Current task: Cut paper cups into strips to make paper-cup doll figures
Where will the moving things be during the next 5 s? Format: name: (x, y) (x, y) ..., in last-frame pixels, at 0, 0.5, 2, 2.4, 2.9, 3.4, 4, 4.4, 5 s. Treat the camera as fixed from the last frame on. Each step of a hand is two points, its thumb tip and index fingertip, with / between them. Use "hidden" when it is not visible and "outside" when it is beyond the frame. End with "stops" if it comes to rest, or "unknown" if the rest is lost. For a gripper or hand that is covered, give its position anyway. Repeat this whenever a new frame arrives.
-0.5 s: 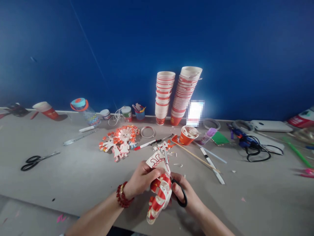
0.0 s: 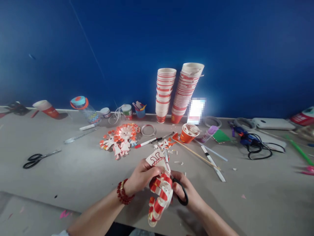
red and white paper-cup doll: (160, 184) hidden (156, 182) (160, 148) (151, 151) stops
black-handled scissors: (171, 177) (171, 178) (193, 159) (198, 163) (187, 162) (177, 187) (172, 180) stops
right hand: (174, 185)/(161, 188) (173, 186)/(163, 190) (178, 165)/(181, 159) (179, 163)/(186, 160) (175, 165)/(177, 164) (175, 197)/(181, 204) (167, 184)/(173, 191) (168, 184)/(174, 191) (170, 186)/(178, 192)

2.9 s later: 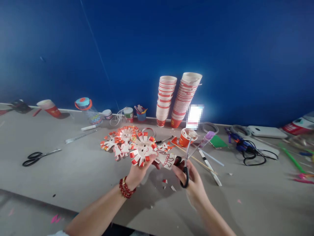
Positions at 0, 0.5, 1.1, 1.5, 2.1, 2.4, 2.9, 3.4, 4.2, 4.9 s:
black-handled scissors: (185, 164) (176, 188) (171, 181) (172, 182) (173, 182) (174, 183) (175, 185) (174, 186) (174, 189) (174, 189)
left hand: (155, 155)/(159, 169) (153, 153)/(155, 161) (153, 154)/(159, 169) (154, 154)/(158, 170) (154, 155)/(159, 170) (154, 155)/(158, 170) (156, 156)/(159, 169) stops
right hand: (174, 167)/(176, 166) (173, 197)/(179, 205) (166, 185)/(172, 192) (167, 185)/(173, 193) (169, 187)/(177, 194) (170, 188)/(178, 195) (171, 191)/(181, 197) (171, 193)/(182, 199) (171, 196)/(182, 200) (171, 198)/(183, 200)

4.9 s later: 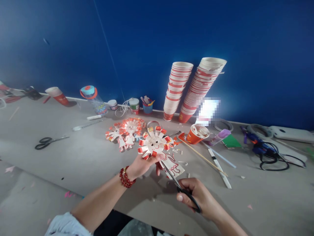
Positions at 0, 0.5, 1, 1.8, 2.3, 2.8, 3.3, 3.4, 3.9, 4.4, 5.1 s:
right hand: (176, 196)/(187, 198) (181, 197)/(182, 204) (178, 194)/(181, 198) (178, 195)/(183, 200) (178, 197)/(184, 201) (176, 197)/(185, 199) (176, 197)/(185, 199) (176, 197)/(185, 199) (175, 196)/(185, 199) (179, 199)/(184, 202) (171, 196)/(189, 195)

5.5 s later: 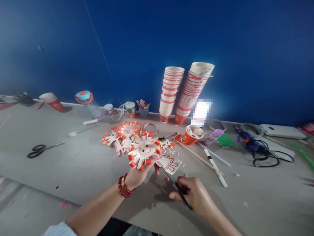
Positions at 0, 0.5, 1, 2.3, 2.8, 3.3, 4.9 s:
red and white paper-cup doll: (152, 154) (152, 153) (154, 153) (160, 165) (152, 155) (151, 153) (148, 156)
black-handled scissors: (177, 187) (198, 189) (175, 174) (172, 186) (202, 170) (192, 167) (174, 181)
left hand: (155, 155)/(156, 173) (154, 154)/(156, 168) (159, 158)/(163, 167) (168, 166)/(172, 166) (154, 156)/(158, 167) (154, 156)/(162, 158) (156, 166)/(160, 162)
right hand: (168, 194)/(186, 193) (176, 193)/(176, 181) (175, 178)/(173, 167) (182, 192)/(174, 181) (183, 166)/(191, 166) (176, 167)/(181, 164) (171, 186)/(167, 187)

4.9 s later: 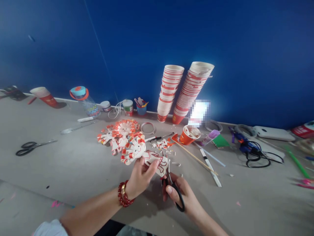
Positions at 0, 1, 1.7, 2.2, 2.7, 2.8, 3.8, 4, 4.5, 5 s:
red and white paper-cup doll: (144, 155) (143, 154) (153, 150) (152, 149) (153, 148) (154, 148) (157, 150) (157, 150) (154, 148) (154, 147)
black-handled scissors: (170, 182) (171, 181) (172, 183) (172, 182) (171, 183) (171, 183) (169, 190) (170, 190) (171, 188) (172, 187)
left hand: (152, 166)/(157, 161) (155, 165)/(156, 161) (156, 155)/(157, 159) (156, 156)/(155, 160) (156, 156)/(153, 161) (156, 156)/(154, 160) (155, 153)/(155, 156) (155, 154)/(155, 156) (152, 152)/(151, 155) (152, 156)/(151, 157)
right hand: (167, 187)/(163, 187) (167, 186)/(171, 193) (168, 189)/(176, 193) (167, 191)/(176, 193) (167, 191)/(177, 194) (167, 192)/(177, 195) (164, 199)/(178, 199) (164, 198)/(178, 199) (168, 196)/(177, 198) (171, 196)/(175, 202)

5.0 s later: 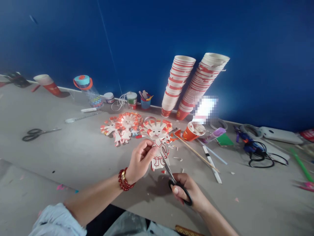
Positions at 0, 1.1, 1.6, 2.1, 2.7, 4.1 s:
red and white paper-cup doll: (158, 141) (157, 142) (156, 143) (160, 147) (164, 148) (161, 160)
black-handled scissors: (174, 180) (176, 178) (176, 178) (178, 177) (181, 175) (177, 180)
left hand: (156, 149)/(155, 150) (156, 150)/(154, 152) (157, 151)/(155, 152) (161, 153)/(155, 158) (158, 155)/(160, 167) (163, 158)/(160, 162)
right hand: (173, 188)/(176, 193) (173, 185)/(177, 189) (173, 186)/(179, 189) (176, 185)/(176, 188) (176, 180)/(182, 184) (175, 186)/(179, 191)

